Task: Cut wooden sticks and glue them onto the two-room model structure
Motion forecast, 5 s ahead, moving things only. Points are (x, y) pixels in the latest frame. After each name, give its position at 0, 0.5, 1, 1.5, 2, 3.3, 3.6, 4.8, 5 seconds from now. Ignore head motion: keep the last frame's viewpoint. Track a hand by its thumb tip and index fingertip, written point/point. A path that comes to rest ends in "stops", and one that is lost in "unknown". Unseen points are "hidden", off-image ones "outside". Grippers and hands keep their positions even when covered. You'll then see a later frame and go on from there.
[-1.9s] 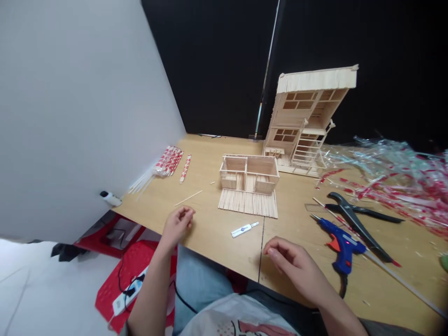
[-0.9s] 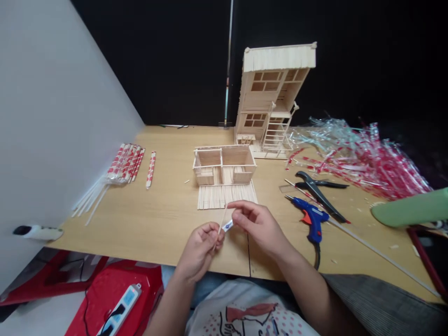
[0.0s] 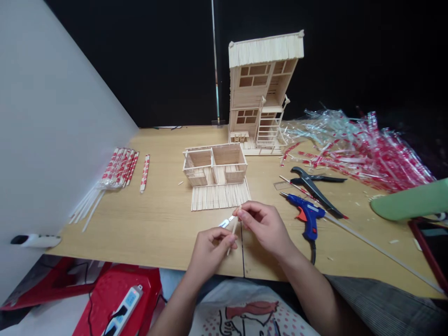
thin wooden stick: (233, 232) (247, 248) (257, 256) (253, 253) (242, 245) (264, 218) (260, 216) (259, 217) (263, 214)
black hand cutter: (313, 188) (313, 188) (313, 188) (313, 188) (313, 180) (255, 244) (257, 240) (255, 240) (259, 247)
left hand: (236, 234)/(236, 242) (255, 234)/(250, 240) (268, 235)/(258, 246) (261, 234)/(253, 237) (243, 226)/(237, 222) (246, 222)/(242, 227) (244, 223)/(241, 225) (248, 224)/(243, 231) (249, 225)/(246, 232)
right hand: (238, 210)/(236, 216) (247, 221)/(247, 227) (259, 226)/(259, 230) (294, 199)/(288, 193) (314, 196)/(323, 172) (251, 266)/(249, 260) (251, 257)/(253, 262) (249, 257)/(246, 258) (248, 261)/(246, 263)

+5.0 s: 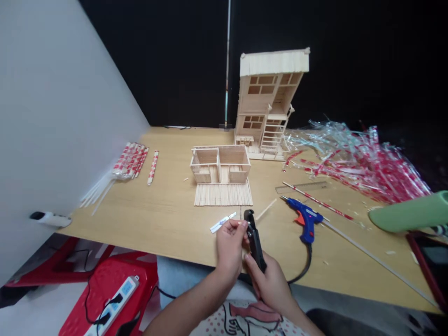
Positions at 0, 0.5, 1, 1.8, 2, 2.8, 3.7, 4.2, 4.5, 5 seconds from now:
thin wooden stick: (261, 214) (264, 188) stops
black hand cutter: (255, 243) (253, 243) (256, 240) (254, 230) (253, 232) (252, 231) (256, 224) (258, 223) stops
short cut piece of wooden stick: hidden (198, 194) (191, 176) (238, 211) (240, 216) (240, 216) (204, 181) (205, 175) stops
left hand: (247, 220)/(243, 227) (202, 191)/(201, 193) (194, 175)/(196, 173) (242, 213)/(236, 216) (244, 216)/(237, 219) (242, 216)/(239, 221) (205, 181)/(204, 182) (204, 173)/(203, 174) (205, 173)/(205, 172) (209, 175)/(207, 174)
right hand: (244, 253)/(242, 256) (244, 252)/(249, 269) (246, 253)/(249, 268) (251, 246)/(249, 249) (249, 250)/(248, 252) (250, 244)/(250, 246) (256, 237)/(265, 220) (259, 236)/(267, 219) stops

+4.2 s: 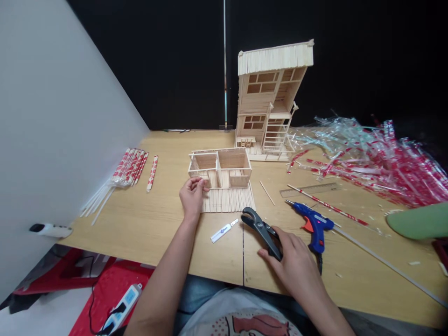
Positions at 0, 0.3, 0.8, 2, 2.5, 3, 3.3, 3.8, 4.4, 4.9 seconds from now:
black hand cutter: (262, 232) (264, 232) (266, 232) (330, 229) (352, 256) (336, 259) (304, 246) (267, 238) (268, 238) (274, 239)
short cut piece of wooden stick: (204, 181) (205, 179) (207, 179) hidden hidden hidden (286, 327) (248, 222) (253, 221) (259, 221)
left hand: (204, 180)/(202, 180) (205, 179)/(205, 178) (209, 181)/(207, 181) (266, 223)/(266, 226) (282, 310)/(297, 310) (297, 283)/(306, 313) outside (249, 225)/(244, 224) (255, 224)/(250, 224) (263, 224)/(256, 224)
right hand: (264, 246)/(272, 228) (264, 247)/(273, 228) (266, 247)/(273, 227) (330, 238)/(309, 230) (348, 269)/(324, 253) (335, 275)/(313, 260) (303, 263)/(287, 252) (266, 260)/(259, 253) (265, 260)/(266, 264) (270, 255)/(273, 262)

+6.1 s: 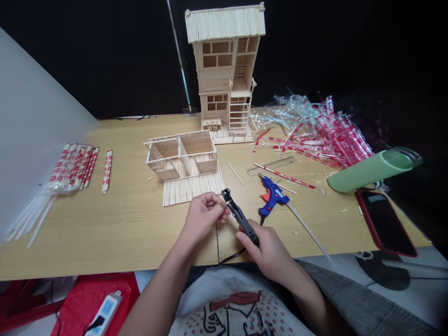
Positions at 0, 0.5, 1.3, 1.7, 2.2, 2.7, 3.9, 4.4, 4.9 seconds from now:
black hand cutter: (240, 217) (245, 213) (230, 186) (239, 184) (239, 184) (239, 184) (239, 184) (239, 184) (233, 188)
short cut piece of wooden stick: (227, 203) (224, 203) (166, 181) (175, 188) (174, 192) (174, 182) (167, 169) stops
left hand: (227, 207)/(224, 209) (224, 204)/(222, 209) (166, 181)/(171, 182) (171, 194)/(174, 190) (175, 199)/(176, 193) (174, 186)/(177, 185) (166, 169)/(166, 168) stops
right hand: (237, 232)/(239, 238) (239, 222)/(235, 227) (226, 195)/(240, 176) (166, 199)/(179, 193) (165, 193)/(175, 194) (175, 182)/(178, 187) (197, 187)/(194, 192) (194, 189)/(192, 195) (229, 201)/(246, 179)

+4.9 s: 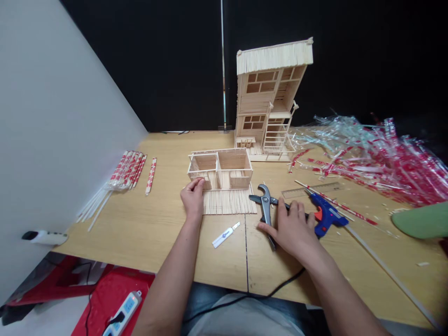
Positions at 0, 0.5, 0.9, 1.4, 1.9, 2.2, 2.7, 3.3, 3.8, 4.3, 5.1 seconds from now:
black hand cutter: (267, 207) (278, 205) (271, 215) (284, 225) (284, 222) (283, 225) (286, 226) (284, 224) (289, 223) (311, 199) (277, 198)
short cut piece of wooden stick: (204, 179) (198, 186) (248, 206) (269, 211) (269, 209) (270, 210) (271, 211) (270, 210) (270, 209) (270, 216) (206, 180)
left hand: (204, 180)/(203, 179) (200, 188)/(199, 187) (251, 207)/(247, 208) (272, 212)/(265, 214) (272, 211)/(266, 213) (273, 211)/(267, 214) (273, 212)/(269, 213) (272, 211)/(265, 212) (275, 212)/(267, 212) (273, 216)/(267, 219) (205, 181)/(206, 181)
right hand: (262, 221)/(283, 199) (287, 217)/(294, 201) (274, 243)/(264, 234) (289, 250)/(283, 244) (287, 240)/(291, 247) (284, 239)/(289, 249) (284, 244)/(282, 248) (282, 242)/(287, 253) (284, 227)/(284, 242) (272, 213)/(283, 211) (254, 212)/(262, 209)

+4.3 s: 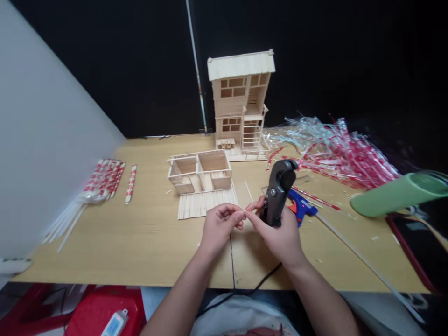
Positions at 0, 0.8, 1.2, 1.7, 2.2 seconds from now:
black hand cutter: (277, 193) (253, 195) stops
short cut piece of wooden stick: (245, 213) (188, 184) stops
left hand: (248, 212)/(244, 215) (186, 185)/(187, 185) stops
right hand: (247, 210)/(257, 206) (233, 210)/(240, 207) (235, 212)/(241, 209) stops

